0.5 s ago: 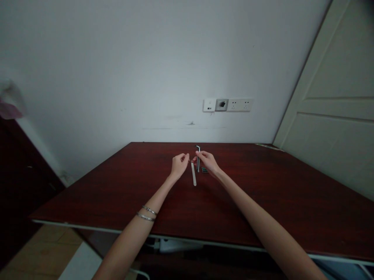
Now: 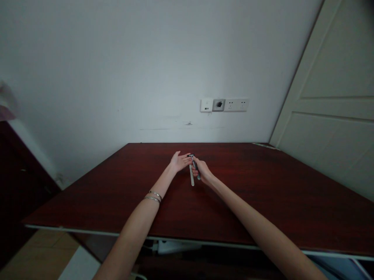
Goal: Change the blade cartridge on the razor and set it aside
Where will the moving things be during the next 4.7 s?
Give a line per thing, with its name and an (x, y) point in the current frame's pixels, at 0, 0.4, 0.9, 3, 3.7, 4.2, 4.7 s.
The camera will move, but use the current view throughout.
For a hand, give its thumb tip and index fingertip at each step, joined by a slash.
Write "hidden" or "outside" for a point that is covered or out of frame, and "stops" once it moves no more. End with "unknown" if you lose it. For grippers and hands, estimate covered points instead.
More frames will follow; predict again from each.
old razor blade cartridge: (191, 155) (189, 159) (189, 160) (191, 155) (190, 155) (188, 154) (180, 163)
left hand: (181, 151)/(190, 153) (185, 152)/(195, 154) (187, 153)/(197, 155) (190, 157)/(192, 153) (189, 158)/(192, 152) (187, 156)/(188, 152) (186, 167)/(184, 166)

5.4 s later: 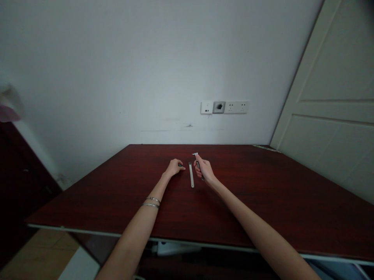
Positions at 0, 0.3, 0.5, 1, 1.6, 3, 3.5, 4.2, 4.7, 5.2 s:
silver and black razor handle: (199, 166) (199, 165) (199, 166) (199, 165) (199, 166) (186, 154) stops
white toothbrush with dark bristles: (192, 175) (192, 175) (192, 175) (192, 175) (192, 175) (191, 175) (194, 171) (202, 154) (205, 154) (205, 153)
left hand: (185, 169)/(184, 166) (185, 169)/(184, 166) (185, 169)/(184, 165) (185, 169)/(184, 165) (186, 166)/(183, 162) (188, 154)/(189, 152) (188, 155)/(188, 154) (190, 161)/(191, 161) stops
right hand: (197, 154)/(195, 165) (196, 154)/(195, 165) (196, 155)/(195, 165) (197, 154)/(195, 165) (197, 154)/(194, 164) (190, 172)/(191, 168) (191, 167)/(193, 165) (202, 154)/(198, 150) stops

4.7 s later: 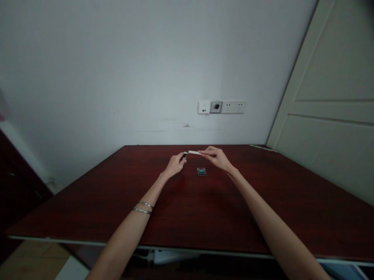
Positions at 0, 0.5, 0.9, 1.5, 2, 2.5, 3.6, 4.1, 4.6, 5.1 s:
white toothbrush with dark bristles: (203, 155) (202, 155) (201, 155) (199, 156) (203, 155) (205, 153) (201, 156) (200, 160) (199, 165) (196, 171)
left hand: (185, 161)/(187, 160) (185, 161)/(187, 160) (185, 161)/(186, 160) (184, 160)/(186, 160) (184, 160)/(185, 159) (185, 162)/(185, 161) (192, 164)/(191, 166) (189, 163)/(188, 164) stops
right hand: (202, 156)/(197, 151) (201, 156)/(197, 151) (200, 156)/(197, 152) (199, 157)/(195, 153) (201, 156)/(197, 152) (204, 154)/(201, 149) (201, 156)/(198, 151) (196, 152)/(195, 156) (194, 158)/(193, 161) (193, 161)/(192, 165)

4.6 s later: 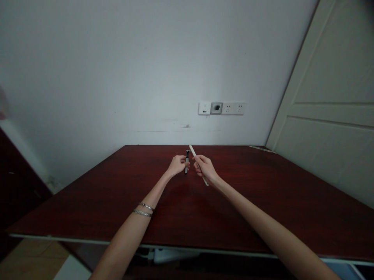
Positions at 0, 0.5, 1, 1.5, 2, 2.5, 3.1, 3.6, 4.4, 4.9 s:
white toothbrush with dark bristles: (199, 165) (196, 171) (196, 167) (203, 158) (201, 162) (203, 155) (208, 152) (204, 157) (198, 163) (200, 159)
right hand: (194, 158)/(193, 162) (193, 161)/(192, 165) (192, 160)/(191, 164) (202, 158)/(198, 153) (202, 162)/(195, 156) (203, 154)/(198, 150) (205, 151)/(201, 148) (203, 154)/(199, 150) (199, 159)/(194, 156) (199, 159)/(196, 153)

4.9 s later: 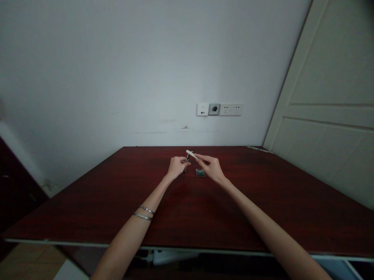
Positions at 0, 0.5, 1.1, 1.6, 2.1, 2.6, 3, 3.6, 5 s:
white toothbrush with dark bristles: (199, 160) (206, 158) (210, 164) (211, 169) (204, 185) stops
new razor blade cartridge: (200, 172) (200, 172) (200, 172) (200, 172) (200, 172) (200, 171) (200, 171) (201, 171) (190, 161)
right hand: (198, 160)/(195, 154) (205, 157)/(203, 152) (206, 157)/(206, 156) (206, 167)/(205, 165) (201, 185)/(196, 183) (202, 172)/(199, 172) (200, 171)/(199, 172) (201, 171)/(201, 172) (195, 164)/(191, 162)

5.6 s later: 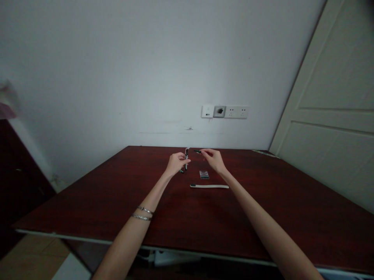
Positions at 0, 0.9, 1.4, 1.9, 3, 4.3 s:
silver and black razor handle: (186, 159) (193, 163) (193, 163) stops
new razor blade cartridge: (197, 151) (196, 153) (195, 153) (195, 153) (193, 156) (189, 152)
left hand: (190, 161)/(188, 160) (197, 170)/(192, 169) (198, 170)/(192, 170) (198, 169)/(192, 170) (196, 166)/(193, 171) (190, 160)/(191, 162)
right hand: (202, 152)/(199, 151) (200, 154)/(198, 153) (199, 153)/(196, 153) (199, 154)/(196, 154) (199, 156)/(194, 157) (190, 169)/(193, 174)

